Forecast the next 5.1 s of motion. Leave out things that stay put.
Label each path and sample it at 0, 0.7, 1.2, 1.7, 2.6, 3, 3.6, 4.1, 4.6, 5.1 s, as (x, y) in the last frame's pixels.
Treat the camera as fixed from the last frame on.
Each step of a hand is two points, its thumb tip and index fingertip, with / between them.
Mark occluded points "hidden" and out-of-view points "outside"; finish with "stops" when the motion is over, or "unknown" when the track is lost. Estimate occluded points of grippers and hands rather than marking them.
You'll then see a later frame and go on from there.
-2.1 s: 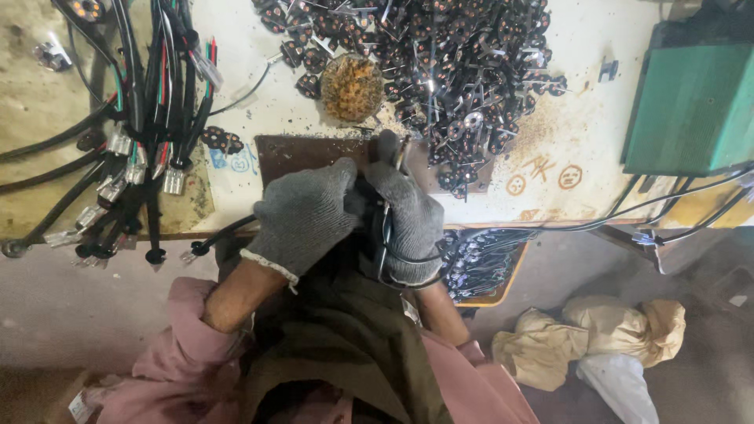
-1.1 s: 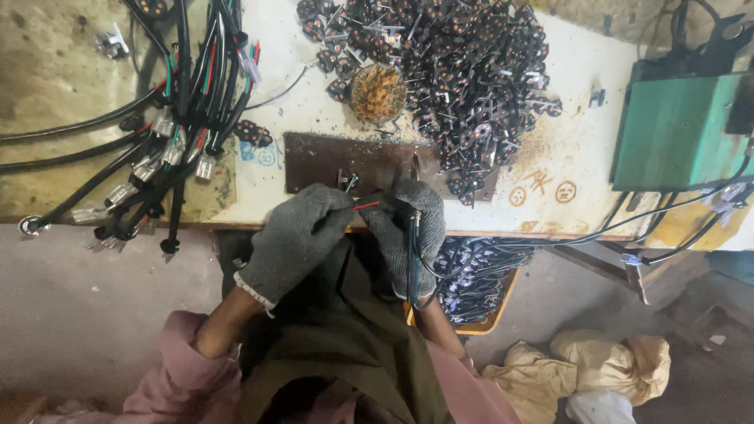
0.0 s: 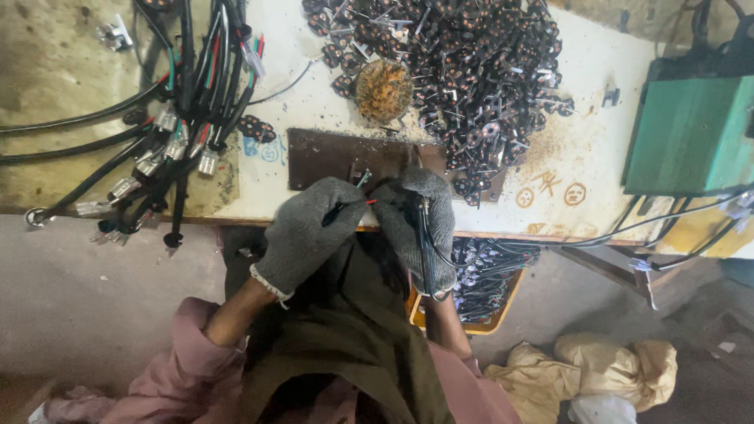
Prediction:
blue-handled soldering iron: (423, 214) (433, 220) (428, 227) (407, 222) (405, 219) (407, 220) (412, 216) (417, 251) (409, 252) (410, 253)
black cable with colored wires and round connector: (343, 205) (345, 82) (351, 179) (360, 199) (365, 190) stops
left hand: (358, 210)/(354, 201) (355, 92)/(347, 83) (362, 182)/(358, 169) (358, 205)/(358, 195) (359, 191)/(359, 179) (363, 194)/(361, 185) (363, 191)/(360, 182) (361, 188)/(358, 187) (363, 194)/(364, 188) (363, 194)/(359, 190)
right hand: (381, 204)/(391, 189) (402, 190)/(408, 181) (402, 193)/(410, 184) (378, 207)/(391, 183) (371, 198)/(391, 170) (369, 204)/(392, 178) (369, 199)/(391, 170) (400, 231)/(401, 220) (391, 232)/(390, 223) (388, 240)/(394, 224)

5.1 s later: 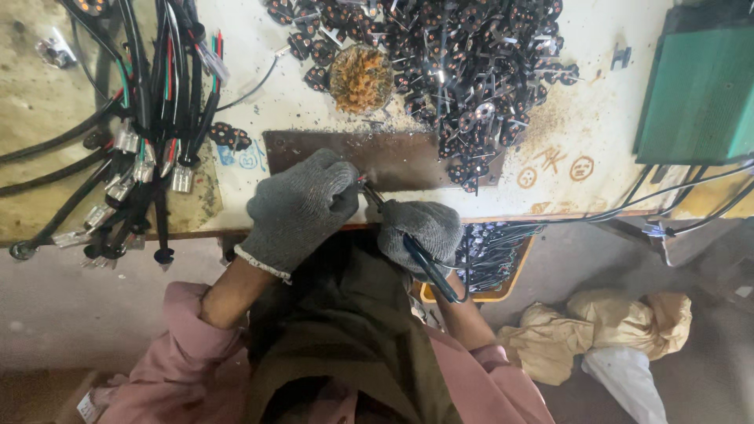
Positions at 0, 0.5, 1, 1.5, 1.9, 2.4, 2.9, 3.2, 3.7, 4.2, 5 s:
blue-handled soldering iron: (409, 240) (409, 237) (413, 233) (412, 243) (483, 253) (436, 173) (440, 232) (417, 201) (376, 221) (444, 230) (444, 196)
black cable with colored wires and round connector: (355, 183) (354, 182) (354, 181) (356, 186) (343, 183) (333, 183) (333, 180) (334, 179) (334, 177) (358, 188) outside
small black connector with metal bracket: hidden hidden hidden hidden hidden hidden (388, 174) (384, 172) (375, 168) (366, 163) (366, 163)
left hand: (352, 188)/(347, 184) (351, 192)/(350, 182) (350, 191)/(349, 179) (352, 197)/(352, 183) (335, 186)/(336, 181) (329, 191)/(325, 184) (324, 185)/(323, 182) (324, 184)/(324, 183) (325, 181)/(325, 181) (350, 197)/(345, 197) (403, 200)/(415, 173)
right hand: (385, 228)/(390, 211) (387, 217)/(387, 211) (394, 219)/(394, 215) (393, 224)/(395, 220) (419, 204)/(430, 201) (421, 136)/(422, 112) (401, 191)/(412, 169) (396, 186)/(396, 159) (377, 211)/(368, 182) (405, 209)/(419, 196) (414, 175)/(429, 161)

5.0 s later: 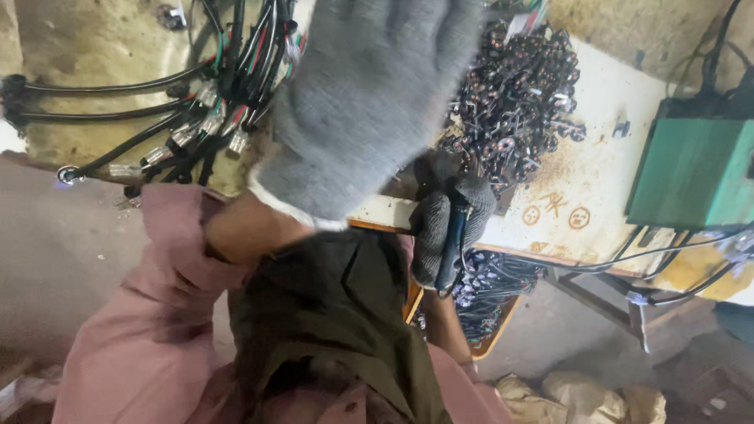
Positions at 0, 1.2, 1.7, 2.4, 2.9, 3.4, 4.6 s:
blue-handled soldering iron: (458, 218) (423, 229) (430, 239) (421, 237) (429, 235) (414, 216) (417, 221)
black cable with red and green wires: hidden (359, 206) (364, 219) (366, 218) (370, 227) (352, 138) (329, 175)
left hand: (438, 195)/(454, 171) (343, 215)/(347, 205) (363, 229)/(364, 211) (357, 226)/(357, 216) (359, 235)/(361, 226) (380, 134)/(371, 122) (357, 171)/(349, 163)
right hand: (437, 193)/(450, 186) (412, 219)/(413, 213) (380, 223)/(403, 206) (372, 220)/(384, 210) (379, 232)/(396, 217) (397, 190)/(411, 173) (397, 188)/(412, 169)

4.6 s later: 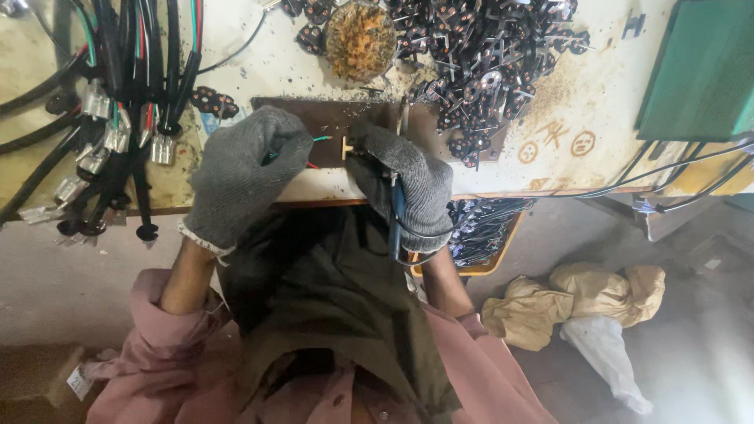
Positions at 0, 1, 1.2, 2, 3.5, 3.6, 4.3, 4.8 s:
blue-handled soldering iron: (396, 184) (408, 219) (409, 219) (408, 213) (480, 256) (440, 233) (421, 192) (411, 198)
black cable with red and green wires: (283, 153) (330, 161) (332, 161) (336, 169) (317, 175) (321, 174) (353, 162) (325, 177)
small black connector with metal bracket: (351, 147) (347, 142) (347, 143) (348, 142) (335, 153) (339, 155) (358, 155) (333, 142)
left hand: (314, 141)/(303, 133) (332, 167)/(331, 151) (332, 170)/(330, 152) (348, 163)/(342, 151) (331, 171)/(331, 156) (334, 173)/(327, 165) (351, 166)/(340, 163) (326, 185)/(313, 151)
right hand: (366, 150)/(380, 124) (380, 203)/(383, 190) (379, 204)/(384, 190) (378, 199)/(386, 179) (424, 209)/(458, 178) (390, 204)/(417, 169) (382, 162)/(402, 143) (358, 183)/(377, 165)

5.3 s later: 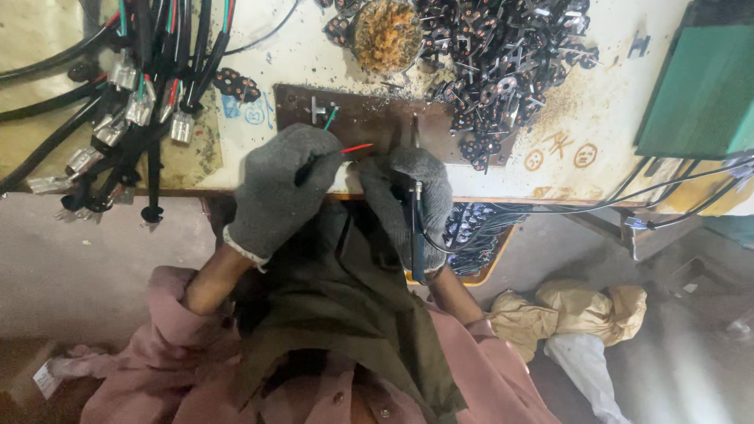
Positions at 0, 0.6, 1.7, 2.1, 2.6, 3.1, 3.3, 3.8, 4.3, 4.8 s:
blue-handled soldering iron: (416, 198) (415, 180) (436, 193) (405, 193) (404, 189) (408, 188) (410, 189) (409, 227) (412, 224) (404, 230)
black cable with red and green wires: (328, 154) (329, 161) (328, 102) (357, 181) (367, 189) (356, 158) stops
small black connector with metal bracket: (320, 111) (346, 119) (325, 21) (363, 155) stops
left hand: (338, 160)/(335, 153) (348, 164)/(346, 154) (353, 75)/(351, 73) (350, 189)/(351, 177) (366, 187)/(363, 174) (359, 158)/(356, 149) (359, 155)/(359, 148) (356, 162)/(354, 153) (362, 161)/(351, 162) (356, 171)/(355, 160)
right hand: (372, 184)/(397, 158) (372, 166)/(394, 143) (399, 158)/(418, 148) (376, 175)/(386, 152) (380, 172)/(386, 145) (371, 175)/(386, 146) (393, 168)/(391, 146) (384, 209)/(387, 198) (385, 206)/(390, 192) (380, 212)/(384, 196)

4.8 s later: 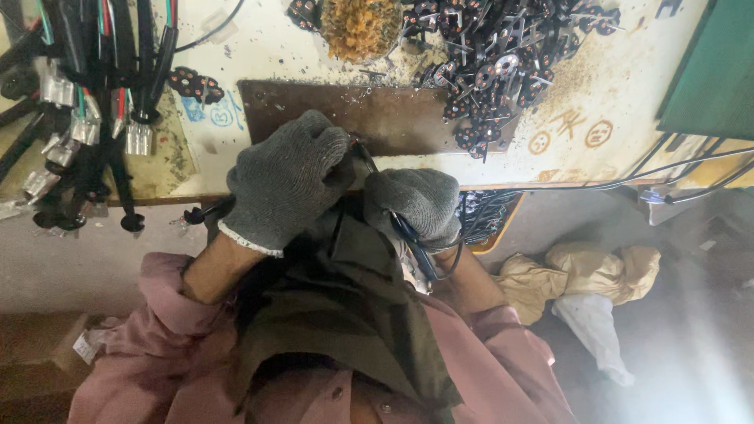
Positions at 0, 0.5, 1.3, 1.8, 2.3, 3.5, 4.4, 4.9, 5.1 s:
blue-handled soldering iron: (398, 220) (404, 217) (455, 114) (419, 185) (409, 176) hidden (409, 188) (462, 215) (408, 188)
black cable with red and green wires: (346, 148) (349, 151) (311, 133) (313, 133) (313, 133) hidden hidden hidden hidden
black cable with red, green and white wires: hidden hidden hidden hidden hidden hidden (293, 57) (316, 163) (316, 154)
small black connector with metal bracket: (353, 141) (355, 145) (319, 133) (321, 132) (321, 131) hidden hidden hidden hidden
left hand: (343, 162)/(340, 151) (345, 170)/(342, 152) (305, 140)/(306, 140) (310, 144)/(304, 144) (308, 142)/(300, 149) (508, 261)/(547, 225) (281, 129)/(294, 129) (314, 170)/(312, 161) (310, 166)/(308, 158)
right hand: (373, 201)/(376, 185) (372, 202)/(375, 187) (418, 92)/(452, 76) (371, 137)/(419, 101) (397, 137)/(400, 103) (413, 145)/(435, 124) (438, 178)/(432, 130) (436, 165)/(437, 162) (383, 156)/(384, 142)

